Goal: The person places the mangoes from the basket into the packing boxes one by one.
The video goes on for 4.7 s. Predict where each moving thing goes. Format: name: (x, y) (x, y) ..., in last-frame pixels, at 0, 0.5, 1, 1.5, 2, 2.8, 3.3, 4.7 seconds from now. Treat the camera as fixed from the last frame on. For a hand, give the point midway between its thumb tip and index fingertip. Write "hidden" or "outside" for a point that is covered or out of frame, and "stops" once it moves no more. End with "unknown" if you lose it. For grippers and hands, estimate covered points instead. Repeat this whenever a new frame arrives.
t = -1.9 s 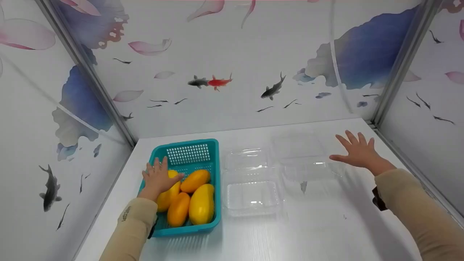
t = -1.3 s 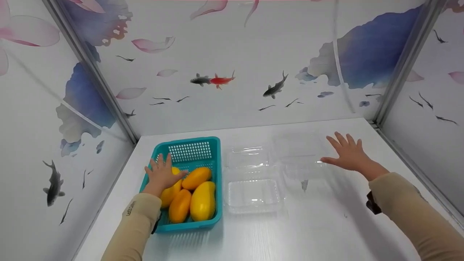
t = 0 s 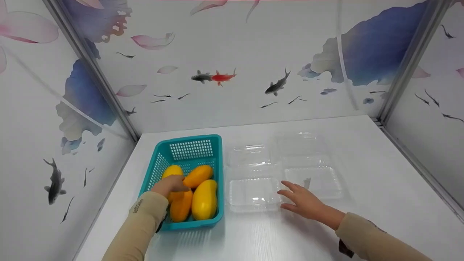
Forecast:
small orange mango: (198, 176) (198, 176) (201, 174) (201, 174) (198, 170) (213, 159) (252, 170) (269, 191)
left hand: (192, 183) (199, 168) (209, 173) (208, 172) (205, 168) (220, 154) (259, 166) (275, 189)

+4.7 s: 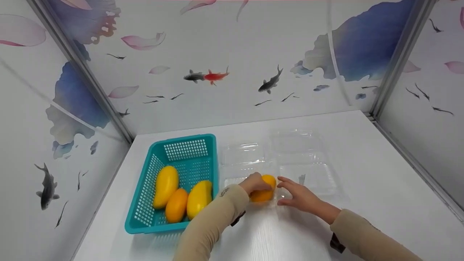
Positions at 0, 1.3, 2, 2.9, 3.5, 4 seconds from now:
left hand: (270, 186) (268, 182) (231, 151) (205, 186) (211, 194) (212, 196)

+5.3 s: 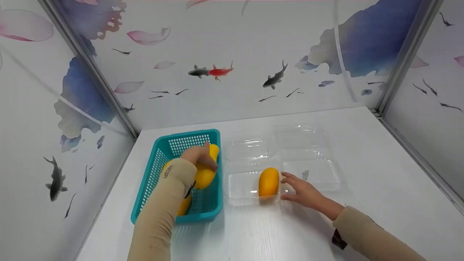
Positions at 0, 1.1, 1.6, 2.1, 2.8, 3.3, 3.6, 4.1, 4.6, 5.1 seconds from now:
large yellow mango: (207, 167) (253, 168) (252, 176) (252, 177) (252, 179) (250, 181) stops
left hand: (215, 156) (260, 160) (258, 169) (257, 172) (256, 178) (257, 172) (257, 178) (247, 198) (239, 192) (238, 191)

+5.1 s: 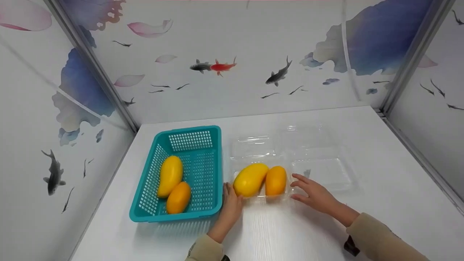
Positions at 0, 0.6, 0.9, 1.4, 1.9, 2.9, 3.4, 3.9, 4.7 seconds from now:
small orange mango: (276, 182) (276, 182) (276, 182) (276, 182) (276, 182) (276, 182) (276, 182) (276, 182) (265, 150)
large yellow mango: (250, 180) (250, 180) (250, 180) (250, 180) (250, 180) (250, 180) (250, 180) (250, 180) (242, 150)
clear plastic clamshell box: (258, 168) (258, 169) (258, 167) (257, 167) (258, 167) (261, 178) (261, 179) (260, 178) (251, 148)
left hand: (239, 189) (238, 191) (238, 189) (238, 189) (236, 191) (238, 196) (238, 195) (236, 198) (243, 205)
right hand: (294, 192) (281, 161) (280, 149) (285, 140) (292, 138) (297, 184) (295, 185) (288, 184) (257, 159)

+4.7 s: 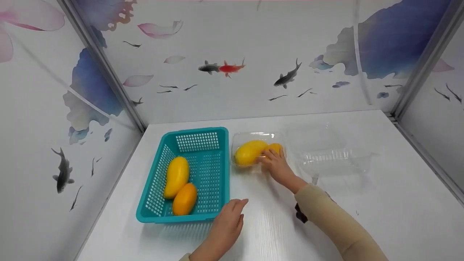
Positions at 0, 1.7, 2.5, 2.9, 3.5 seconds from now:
clear plastic clamshell box: (325, 152) (325, 152) (329, 173) (310, 175) (273, 176)
left hand: (251, 209) (242, 209) (237, 211) (236, 212) (229, 212)
right hand: (264, 162) (353, 155) (352, 168) (334, 169) (298, 161)

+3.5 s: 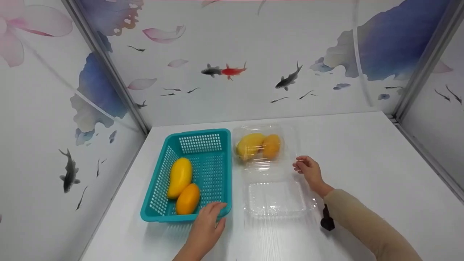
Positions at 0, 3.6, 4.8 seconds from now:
small orange mango: (188, 199) hidden (237, 155)

